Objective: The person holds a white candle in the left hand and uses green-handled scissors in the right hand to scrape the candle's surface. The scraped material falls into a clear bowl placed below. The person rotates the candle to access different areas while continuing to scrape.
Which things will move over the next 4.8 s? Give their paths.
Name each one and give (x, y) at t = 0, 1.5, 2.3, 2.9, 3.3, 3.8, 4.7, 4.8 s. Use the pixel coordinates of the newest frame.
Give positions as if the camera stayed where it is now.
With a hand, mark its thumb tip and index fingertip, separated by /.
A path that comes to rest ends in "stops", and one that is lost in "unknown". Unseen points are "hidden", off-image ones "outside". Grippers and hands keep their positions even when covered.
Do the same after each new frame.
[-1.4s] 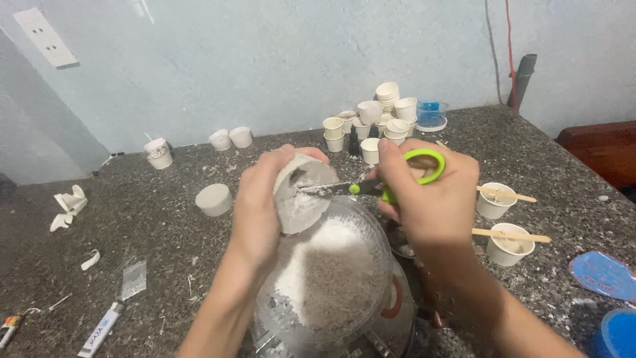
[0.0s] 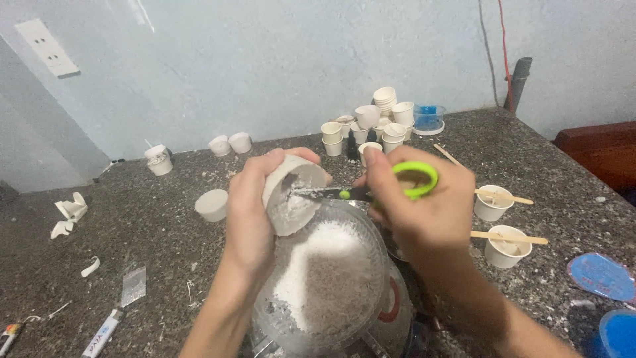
white candle: (295, 194) (276, 187) (283, 186) (296, 188) (296, 192) (285, 199) (295, 190) (295, 190)
green-handled scissors: (368, 191) (372, 194) (375, 187) (349, 209) (343, 215) (365, 190) (354, 215) (349, 219)
left hand: (275, 153)/(320, 160) (249, 147)/(298, 148) (260, 152)/(305, 151) (262, 152)/(314, 151) (271, 154)/(315, 158) (262, 155)/(317, 162) (264, 149)/(319, 153) (268, 150)/(318, 152)
right hand: (367, 154)/(364, 194) (374, 155)/(377, 206) (380, 145)/(370, 188) (342, 190)/(366, 222) (334, 194)/(367, 235) (363, 148)/(359, 184) (340, 205)/(370, 214) (335, 208)/(368, 232)

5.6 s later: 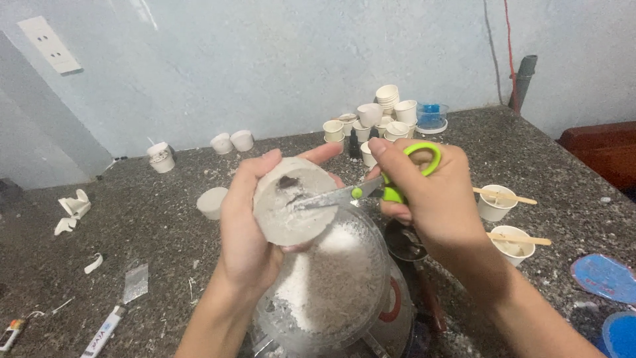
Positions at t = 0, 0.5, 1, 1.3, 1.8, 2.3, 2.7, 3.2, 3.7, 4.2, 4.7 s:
white candle: (295, 202) (297, 189) (308, 190) (307, 193) (302, 199) (306, 188) (314, 192) (313, 205) (303, 194) (293, 197) (283, 196)
green-handled scissors: (376, 186) (376, 191) (349, 222) (357, 210) (380, 187) (386, 188) (358, 210) (388, 187) (346, 202) (353, 184) (354, 187)
left hand: (273, 151)/(341, 149) (272, 144)/(327, 134) (287, 151)/(323, 144) (287, 149)/(320, 141) (278, 150)/(335, 148) (279, 147)/(336, 141) (294, 159)/(322, 145) (292, 157)/(350, 155) (281, 153)/(323, 154) (280, 162)/(312, 157) (266, 154)/(311, 150)
right hand: (373, 143)/(378, 179) (373, 171)/(374, 196) (338, 207)/(370, 243) (347, 190)/(360, 208) (378, 146)/(375, 186) (385, 166)/(375, 190) (351, 183)/(364, 205) (383, 145)/(389, 184) (348, 179)/(338, 183) (357, 150)/(355, 182) (354, 149)/(346, 179)

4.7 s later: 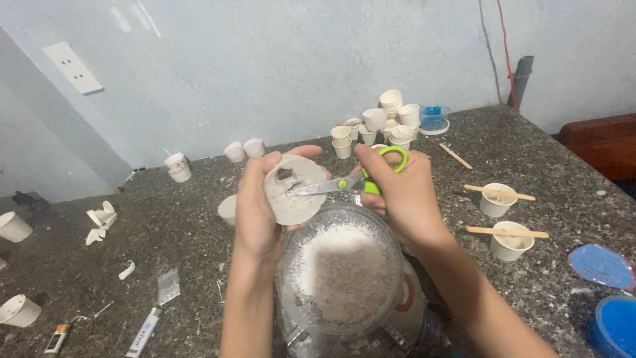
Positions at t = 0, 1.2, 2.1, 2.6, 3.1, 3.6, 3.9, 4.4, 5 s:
white candle: (295, 190) (307, 179) (322, 170) (313, 174) (322, 169) (320, 167) (324, 173) (322, 174) (319, 164)
green-handled scissors: (359, 180) (379, 164) (348, 190) (381, 162) (391, 162) (367, 172) (373, 164) (374, 165) (358, 182)
left hand: (280, 153)/(319, 148) (286, 142)/(332, 135) (305, 137)/(332, 132) (300, 135)/(340, 129) (303, 131)/(348, 127) (295, 135)/(329, 126) (306, 138)/(342, 130) (300, 138)/(342, 134) (329, 142)/(340, 122)
right hand: (358, 145)/(351, 173) (376, 125)/(376, 159) (345, 181)/(350, 201) (380, 123)/(376, 157) (394, 135)/(382, 158) (363, 148)/(368, 189) (376, 133)/(386, 174) (372, 132)/(377, 171) (345, 170)/(355, 184)

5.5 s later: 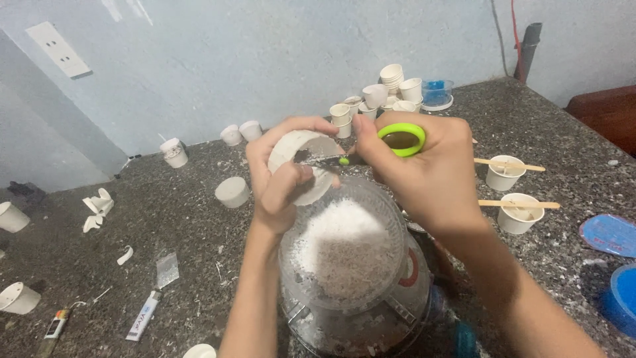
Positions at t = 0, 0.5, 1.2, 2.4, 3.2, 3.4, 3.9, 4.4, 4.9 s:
white candle: (302, 164) (297, 161) (297, 168) (296, 171) (299, 177) (287, 171) (292, 170) (293, 173) (271, 166)
green-handled scissors: (362, 155) (358, 149) (356, 154) (359, 156) (360, 158) (351, 157) (357, 154) (355, 157) (340, 160)
left hand: (310, 178)/(335, 132) (306, 165)/(320, 134) (299, 183)/(323, 140) (299, 177)/(324, 140) (300, 176)/(328, 149) (298, 171)/(315, 141) (296, 160)/(321, 145) (297, 168)/(322, 144) (282, 170)/(286, 134)
right hand: (354, 122)/(349, 160) (356, 110)/(348, 142) (348, 119)/(345, 152) (348, 125)/(345, 153) (352, 134)/(352, 161) (344, 121)/(336, 148) (349, 134)/(347, 160) (346, 120)/(340, 152) (335, 135)/(360, 160)

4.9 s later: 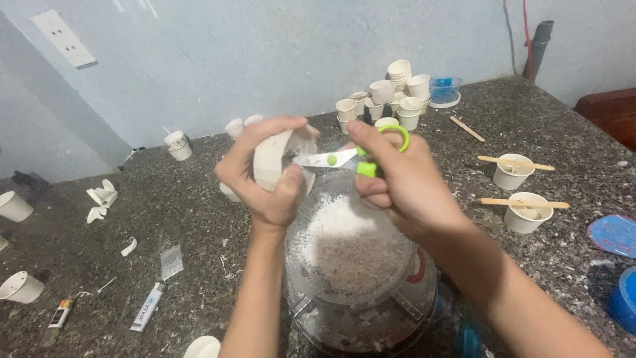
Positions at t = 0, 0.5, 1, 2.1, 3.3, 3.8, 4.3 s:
white candle: (284, 161) (295, 149) (302, 158) (313, 174) (322, 163) (324, 169) (293, 151)
green-handled scissors: (354, 157) (346, 165) (349, 168) (339, 186) (337, 188) (368, 156) (334, 170)
left hand: (297, 165)/(300, 129) (299, 131)/(313, 117) (322, 155)/(332, 143) (319, 148)/(337, 155) (320, 141)/(343, 137) (320, 140)/(350, 136) (285, 128)/(300, 114)
right hand: (349, 131)/(374, 157) (338, 154)/(339, 177) (335, 160)/(333, 181) (325, 181)/(335, 188) (322, 174)/(339, 190) (362, 114)/(355, 152) (332, 165)/(321, 174)

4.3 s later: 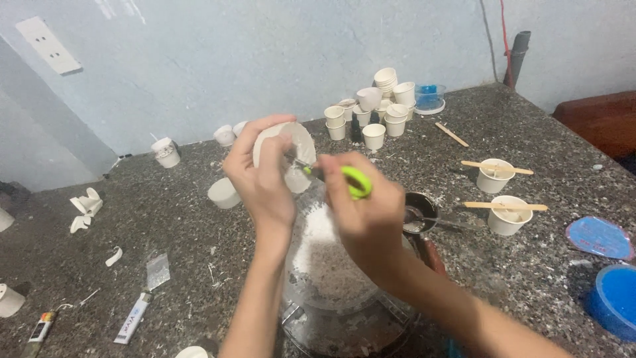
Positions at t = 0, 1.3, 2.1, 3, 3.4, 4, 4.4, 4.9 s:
white candle: (287, 156) (318, 153) (317, 170) (302, 163) (304, 167) (285, 158) (308, 163) (290, 158)
green-handled scissors: (328, 175) (359, 163) (365, 158) (359, 163) (357, 166) (360, 170) (344, 166) (386, 156)
left hand: (279, 134)/(294, 121) (298, 124)/(312, 83) (296, 148)/(336, 138) (299, 130)/(328, 129) (301, 134)/(334, 130) (265, 117)/(317, 116) (292, 118)/(331, 138) (282, 124)/(306, 138)
right hand: (326, 170)/(315, 179) (347, 147)/(352, 169) (378, 109)/(364, 158) (346, 160)/(357, 176) (344, 155)/(358, 178) (348, 154)/(364, 184) (327, 162)/(343, 176) (366, 123)/(405, 178)

